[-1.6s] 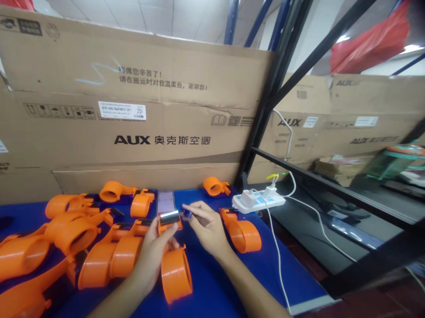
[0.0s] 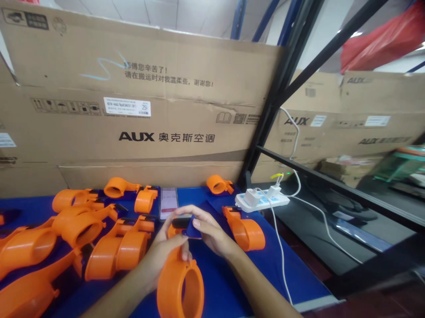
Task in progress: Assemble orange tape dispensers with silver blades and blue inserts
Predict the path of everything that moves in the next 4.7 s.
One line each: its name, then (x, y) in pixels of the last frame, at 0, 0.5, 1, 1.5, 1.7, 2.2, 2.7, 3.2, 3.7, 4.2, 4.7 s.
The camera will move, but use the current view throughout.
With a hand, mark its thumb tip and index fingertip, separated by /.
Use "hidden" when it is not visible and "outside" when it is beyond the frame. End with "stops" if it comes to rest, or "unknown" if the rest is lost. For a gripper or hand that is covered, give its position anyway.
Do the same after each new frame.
orange tape dispenser: (180, 276) (182, 263) (181, 261) (180, 258) (179, 261) (182, 253) (182, 250) (187, 238) (187, 238) (175, 226) (166, 216)
small blue plastic insert: (194, 230) (184, 221) (181, 219) (179, 216) (176, 220) (168, 215) (167, 215) (167, 214) (167, 215) hidden hidden
dark blue plastic insert: (209, 208) (209, 208) (209, 208) (209, 208) (194, 212) (191, 215) (186, 216) (183, 214) (182, 216) (187, 223) (184, 225)
left hand: (189, 232)/(185, 213) (187, 224)/(184, 210) (185, 222)/(182, 211) (181, 218)/(178, 213) (181, 217)/(180, 216) (173, 212)/(179, 213) (172, 212)/(174, 209) (170, 212)/(164, 207) (170, 212)/(163, 208) (170, 215)/(163, 201) (176, 215)/(162, 203)
right hand: (193, 217)/(180, 210) (186, 214)/(187, 207) (189, 210)/(186, 207) (200, 217)/(200, 205) (201, 215)/(196, 206) (197, 204)/(191, 201) (187, 214)/(181, 204) (189, 217)/(183, 207) (187, 219)/(182, 210) (184, 234)/(184, 204) (184, 233)/(180, 206)

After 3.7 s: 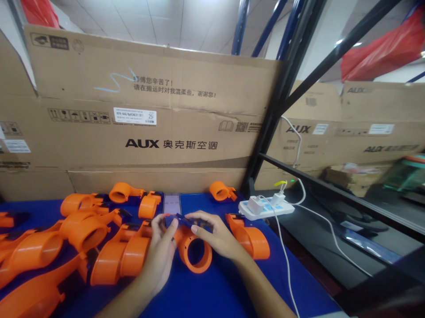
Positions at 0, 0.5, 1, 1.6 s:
orange tape dispenser: (191, 245) (179, 232) (170, 222) (167, 223)
dark blue plastic insert: (188, 222) (193, 228) (190, 231) (188, 231)
right hand: (191, 226)/(185, 216) (188, 241)/(187, 210) stops

